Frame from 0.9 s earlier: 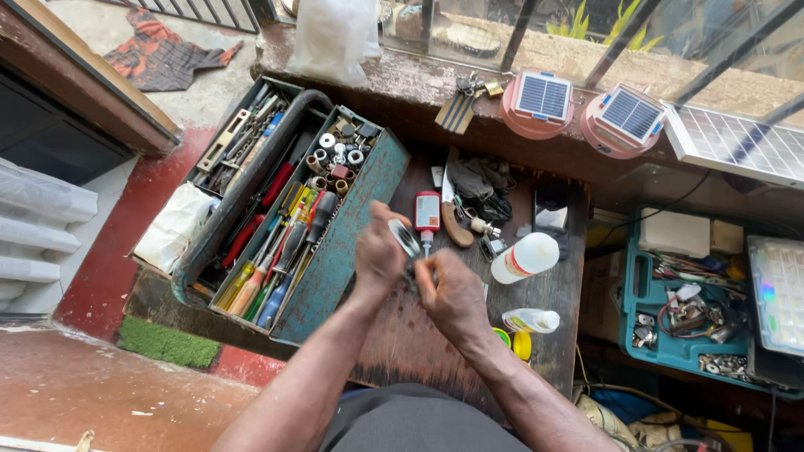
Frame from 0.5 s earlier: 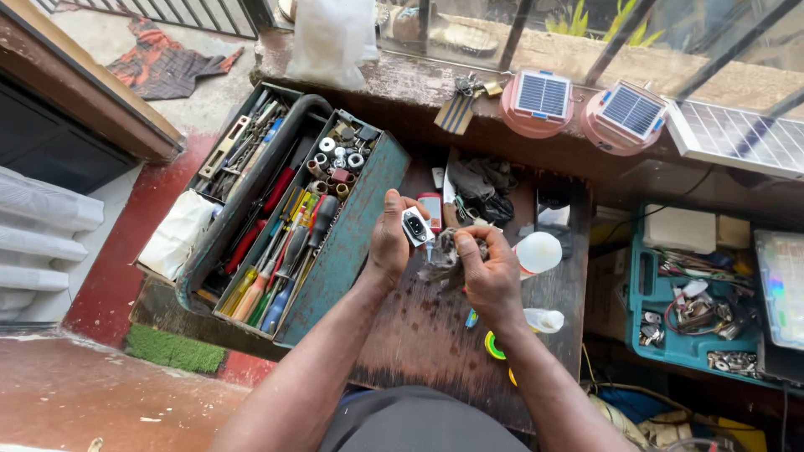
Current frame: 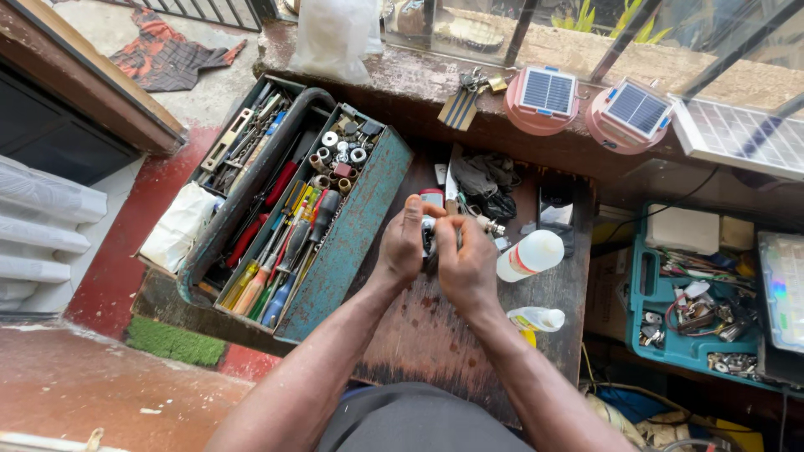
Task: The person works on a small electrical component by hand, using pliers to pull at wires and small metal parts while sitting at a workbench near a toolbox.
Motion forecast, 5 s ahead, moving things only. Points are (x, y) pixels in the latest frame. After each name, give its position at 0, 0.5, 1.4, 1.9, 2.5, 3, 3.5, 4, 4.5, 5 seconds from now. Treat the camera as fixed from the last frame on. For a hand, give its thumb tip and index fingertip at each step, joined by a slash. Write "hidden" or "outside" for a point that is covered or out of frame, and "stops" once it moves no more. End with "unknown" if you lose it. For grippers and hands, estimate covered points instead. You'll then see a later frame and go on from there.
small white and black electrical component: (427, 234) (424, 269) (411, 240) (401, 242) (383, 242) (261, 221) (303, 195) (326, 181) hidden hidden
small dirty grey rag: (432, 260) (436, 296) (414, 257) (411, 278) (402, 254) (306, 233) (283, 215) (298, 220) (321, 211) (406, 241)
left hand: (410, 203)/(436, 219) (398, 231)/(434, 234) (391, 222)/(411, 225) (375, 224)/(405, 234) (360, 214)/(401, 219) (237, 203)/(269, 221) (285, 189)/(284, 182) (331, 180)/(312, 168) (331, 180)/(331, 185) (296, 158)/(302, 151)
right hand: (440, 227)/(442, 229) (444, 258)/(439, 260) (407, 262)/(420, 242) (413, 253)/(411, 254) (374, 260)/(382, 246) (291, 236)/(300, 239) (275, 202)/(285, 211) (296, 210)/(301, 218) (320, 197)/(322, 205) (400, 230)/(406, 234)

